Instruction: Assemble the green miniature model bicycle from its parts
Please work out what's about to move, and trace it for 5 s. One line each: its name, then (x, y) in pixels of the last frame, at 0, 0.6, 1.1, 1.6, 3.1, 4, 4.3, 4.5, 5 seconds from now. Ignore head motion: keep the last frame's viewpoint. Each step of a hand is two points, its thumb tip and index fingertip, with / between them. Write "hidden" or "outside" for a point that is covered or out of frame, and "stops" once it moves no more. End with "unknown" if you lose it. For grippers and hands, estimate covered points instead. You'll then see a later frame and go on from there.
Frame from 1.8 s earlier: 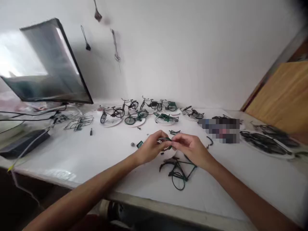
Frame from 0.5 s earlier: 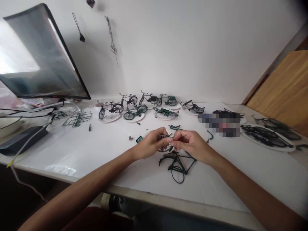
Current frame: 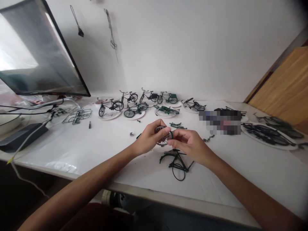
miniature spoked bicycle wheel: (164, 136) (165, 136) (168, 132) (168, 132) (167, 133) (190, 121) (210, 114) (214, 111) (206, 117)
left hand: (172, 127)/(165, 132) (170, 125)/(167, 131) (168, 125)/(171, 122) (168, 125)/(170, 122) (167, 125)/(162, 126) (139, 113)/(140, 113) (145, 121)/(146, 121) (154, 128)/(155, 128) (154, 128)/(156, 129)
right hand: (167, 140)/(174, 143) (170, 139)/(175, 144) (173, 134)/(179, 139) (171, 136)/(176, 138) (177, 139)/(169, 122) (197, 115)/(194, 112) (214, 110)/(214, 110) (213, 112)/(219, 106) (202, 116)/(205, 116)

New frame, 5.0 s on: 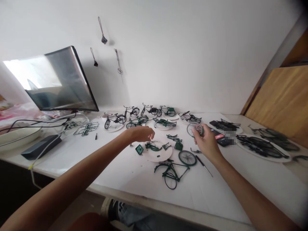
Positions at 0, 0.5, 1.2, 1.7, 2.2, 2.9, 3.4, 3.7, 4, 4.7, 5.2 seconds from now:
miniature spoked bicycle wheel: (195, 130) (187, 136) (170, 146) (171, 147) (172, 150) (175, 146) (186, 136) (192, 134) (194, 133) (197, 136) (198, 137)
curved green mudguard: (165, 145) (167, 143) (171, 140) (173, 140) (174, 142) (175, 137) (189, 130) (195, 128) (197, 130) (199, 136) (199, 136)
left hand: (151, 139)/(152, 140) (156, 149)/(162, 149) (166, 139)/(166, 141) (167, 142)/(166, 143) (170, 145)/(169, 147) (169, 144)/(171, 144) (150, 130)/(150, 129) (146, 137)/(147, 137) (147, 140)/(148, 141) (133, 131)/(133, 132) (146, 141)/(148, 140)
right hand: (191, 128)/(195, 129) (183, 135)/(185, 132) (168, 145)/(168, 147) (169, 143)/(169, 139) (171, 142)/(170, 143) (176, 135)/(172, 137) (180, 134)/(191, 129) (186, 132)/(190, 128) (190, 130)/(195, 130) (190, 131)/(189, 138) (189, 133)/(187, 134)

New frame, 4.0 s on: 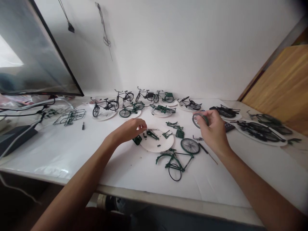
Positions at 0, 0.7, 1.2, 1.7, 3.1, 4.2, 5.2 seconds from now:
miniature spoked bicycle wheel: (201, 120) (204, 123) (204, 124) (205, 123) (206, 132) (216, 122) (213, 125)
curved green mudguard: (204, 116) (206, 123) (205, 123) (205, 122) (206, 131) (217, 121) (213, 124)
white paper plate with small parts: (157, 139) (157, 139) (157, 139) (157, 139) (156, 139) (161, 138) (150, 134)
small green open pannier box: (137, 140) (137, 140) (137, 140) (137, 139) hidden (128, 134) (128, 134)
left hand: (146, 129)/(146, 130) (128, 119)/(128, 120) (145, 130)/(146, 129) (137, 135)/(137, 130) (142, 131)/(142, 130) (118, 125)/(119, 124) (137, 145)/(143, 144)
right hand: (196, 116)/(201, 116) (196, 118)/(194, 125) (194, 119)/(191, 121) (197, 120)/(194, 120) (197, 134)/(198, 134) (207, 118)/(209, 125) (203, 121)/(203, 128)

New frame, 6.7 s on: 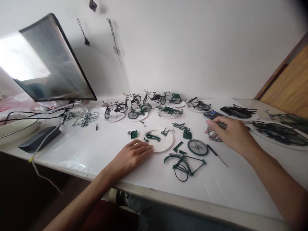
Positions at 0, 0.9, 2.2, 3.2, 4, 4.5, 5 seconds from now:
miniature spoked bicycle wheel: (217, 132) (216, 135) (202, 130) (205, 129) (230, 136) (194, 142) (190, 140)
curved green mudguard: (221, 124) (218, 128) (199, 123) (203, 120) hidden hidden hidden
white paper plate with small parts: (158, 139) (147, 149) (151, 144) (162, 135) (166, 136) stops
green miniature front fork: (181, 126) (181, 126) (187, 126) (191, 131) stops
left hand: (148, 155)/(156, 150) (128, 163)/(131, 165) (129, 164)/(138, 158) (141, 152)/(149, 141) (148, 145)/(154, 141) (184, 129)/(186, 133) (181, 129)/(179, 131)
right hand: (206, 122)/(210, 130) (205, 126)/(210, 132) (190, 122)/(191, 125) (195, 119)/(194, 122) (214, 128)/(214, 128) (184, 131)/(184, 133) unknown

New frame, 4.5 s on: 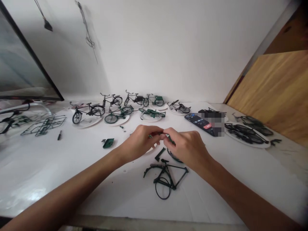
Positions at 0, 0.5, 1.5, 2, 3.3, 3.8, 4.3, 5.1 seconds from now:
miniature spoked bicycle wheel: (175, 148) (171, 146) (163, 142) (164, 145) (182, 130) (185, 126) (186, 126) (188, 125)
curved green mudguard: hidden hidden (165, 133) (167, 135) (180, 128) (183, 125) hidden hidden
left hand: (164, 135)/(167, 139) (161, 134)/(160, 136) (160, 132)/(157, 137) (161, 134)/(158, 140) (137, 117)/(125, 127) (118, 114)/(114, 123) (113, 123)/(117, 124) (105, 140)/(106, 134)

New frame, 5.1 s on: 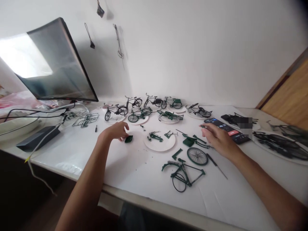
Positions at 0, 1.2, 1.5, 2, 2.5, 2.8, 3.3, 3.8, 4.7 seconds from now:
miniature spoked bicycle wheel: (208, 130) (211, 130) (211, 130) (211, 129) (212, 131) (212, 131) (212, 131) (212, 131) (221, 134)
left hand: (129, 137)/(129, 132) (194, 189)/(202, 190) (194, 191)/(200, 191) (191, 190)/(192, 186) (185, 183)/(198, 187) (189, 188)/(194, 191) (192, 188)/(194, 194) (190, 181)/(189, 175) (163, 153)/(150, 162)
right hand: (203, 129)/(200, 127) (203, 128)/(201, 126) (203, 127)/(201, 126) (204, 127)/(201, 126) (204, 127)/(201, 129) (204, 127)/(202, 129) (203, 127)/(201, 129) (203, 127)/(201, 128) (215, 135)/(216, 134)

